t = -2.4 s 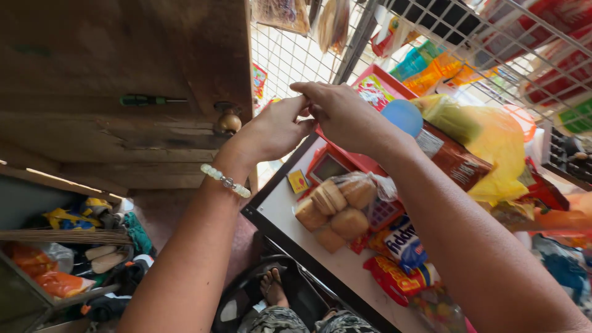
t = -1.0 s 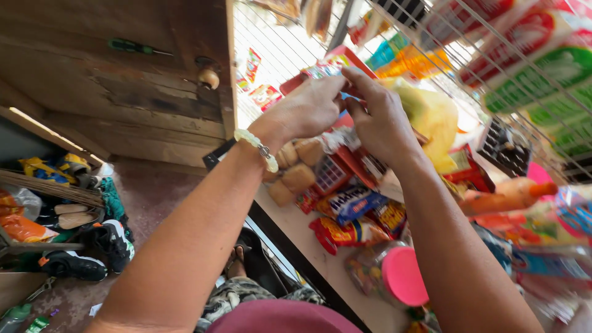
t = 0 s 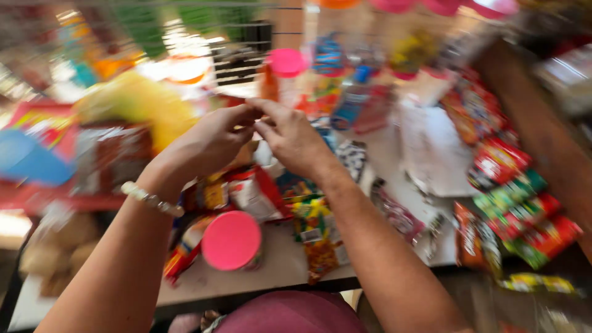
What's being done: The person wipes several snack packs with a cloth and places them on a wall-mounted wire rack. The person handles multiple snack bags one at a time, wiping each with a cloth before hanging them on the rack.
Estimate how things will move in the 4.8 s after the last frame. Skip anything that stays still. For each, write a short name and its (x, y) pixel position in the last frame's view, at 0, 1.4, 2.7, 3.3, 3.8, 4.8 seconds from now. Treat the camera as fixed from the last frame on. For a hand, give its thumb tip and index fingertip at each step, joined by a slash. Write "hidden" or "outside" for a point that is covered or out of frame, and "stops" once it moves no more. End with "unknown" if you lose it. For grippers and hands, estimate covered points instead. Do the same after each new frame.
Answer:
grey and checkered cloth: (351, 161) (351, 161) (366, 163) (333, 155) (300, 143) (325, 106)
blue and white fish cracker bag: (314, 148) (314, 148) (314, 148) (314, 148) (306, 149) (344, 146)
left hand: (255, 130)/(264, 117) (346, 145)/(353, 133) (292, 152)/(297, 142) (337, 161)/(329, 123) (290, 142)/(283, 114) (334, 123)/(330, 88)
right hand: (256, 124)/(250, 101) (352, 141)/(358, 114) (329, 164)/(341, 146) (332, 143)/(328, 143) (307, 141)/(325, 148) (370, 130)/(367, 123)

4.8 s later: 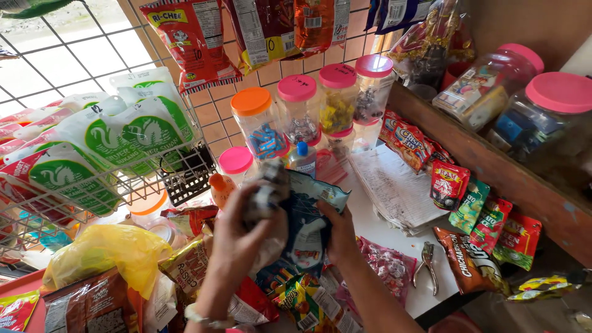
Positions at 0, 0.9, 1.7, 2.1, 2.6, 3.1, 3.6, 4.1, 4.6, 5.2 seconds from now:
grey and checkered cloth: (265, 208) (257, 206) (274, 224) (258, 228) (258, 213) (268, 206) (253, 210) (289, 209) (256, 211) (258, 207)
blue and white fish cracker bag: (305, 222) (315, 251) (335, 233) (318, 230) (312, 234) (313, 239) (302, 231) (321, 204) (316, 219) (318, 218)
left hand: (278, 220)/(265, 190) (281, 190)/(267, 163) (313, 227)/(312, 197) (302, 217)/(292, 191) (293, 193)/(278, 169) (279, 186)/(264, 163) (264, 180)/(259, 170) (323, 247)/(325, 218) (278, 191)/(268, 166) (281, 198)/(268, 174)
right hand: (321, 202)/(317, 194) (340, 202)/(307, 206) (324, 207)/(305, 198) (323, 211)/(295, 206) (330, 204)/(294, 195) (336, 199)/(299, 193) (310, 224)/(297, 207) (327, 202)/(307, 192) (335, 198)/(311, 196) (337, 196)/(313, 194)

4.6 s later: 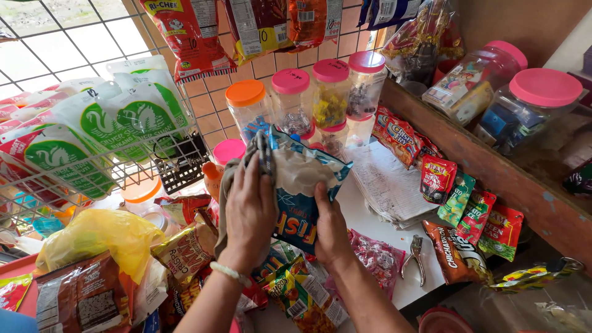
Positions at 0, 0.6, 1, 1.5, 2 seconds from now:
grey and checkered cloth: (242, 190) (245, 186) (278, 187) (216, 191) (251, 225)
blue and white fish cracker bag: (298, 194) (302, 194) (312, 179) (301, 183) (292, 191)
left hand: (266, 174)/(257, 150) (269, 181)/(257, 159) (307, 230)/(306, 201) (251, 183)/(240, 156) (260, 171)/(236, 143)
right hand: (323, 184)/(300, 184) (325, 183)/(302, 182) (333, 177)/(303, 173) (330, 181)/(311, 174) (310, 190)/(298, 181)

